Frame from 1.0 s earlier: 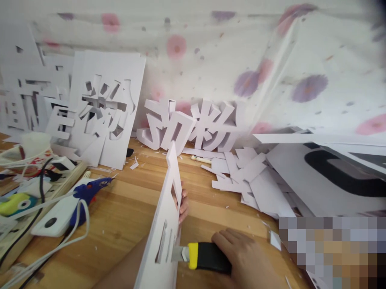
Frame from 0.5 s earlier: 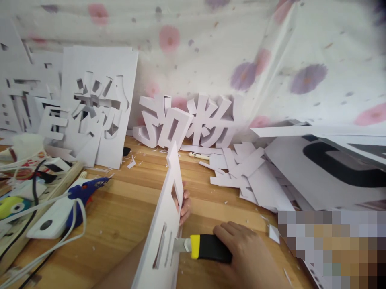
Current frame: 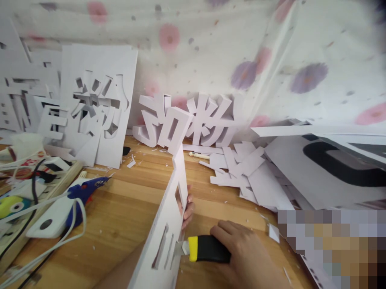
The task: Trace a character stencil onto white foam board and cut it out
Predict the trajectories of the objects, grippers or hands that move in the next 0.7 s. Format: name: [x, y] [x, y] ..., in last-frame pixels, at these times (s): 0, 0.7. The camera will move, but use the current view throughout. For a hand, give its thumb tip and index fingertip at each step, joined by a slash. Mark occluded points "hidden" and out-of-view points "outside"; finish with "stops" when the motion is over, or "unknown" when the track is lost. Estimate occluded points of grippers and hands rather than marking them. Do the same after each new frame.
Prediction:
black and yellow utility knife: [208, 248] [218, 257]
left hand: [183, 197]/[190, 188] [189, 205]/[198, 194]
right hand: [226, 254]/[216, 253] [215, 271]/[219, 266]

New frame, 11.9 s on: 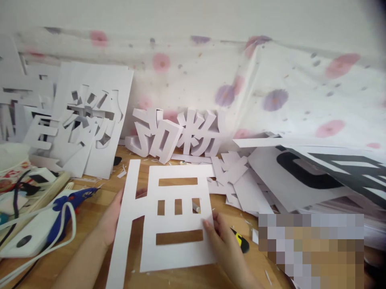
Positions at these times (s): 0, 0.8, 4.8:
white foam board character cutout: [169, 210] [165, 221] [159, 246]
left hand: [133, 184]/[146, 191] [141, 172]/[143, 176] [118, 178]/[140, 179]
right hand: [204, 218]/[202, 219] [201, 228]/[197, 224] [199, 273]/[192, 250]

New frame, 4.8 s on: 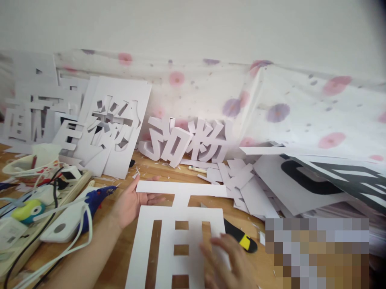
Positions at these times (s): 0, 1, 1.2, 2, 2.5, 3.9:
white foam board character cutout: [180, 236] [174, 239] [167, 243] [166, 243] [153, 228] [166, 229]
left hand: [142, 177]/[159, 178] [145, 186]/[150, 182] [141, 188]/[138, 178] [166, 242]/[165, 215] [153, 219]/[147, 191] [160, 232]/[160, 195]
right hand: [216, 260]/[209, 240] [213, 245]/[206, 232] [221, 244]/[214, 229] [244, 234]/[241, 219] [260, 236]/[256, 225] [255, 255]/[248, 245]

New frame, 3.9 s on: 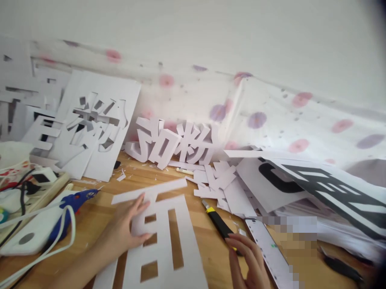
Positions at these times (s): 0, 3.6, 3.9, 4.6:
white foam board character cutout: [151, 231] [160, 226] stops

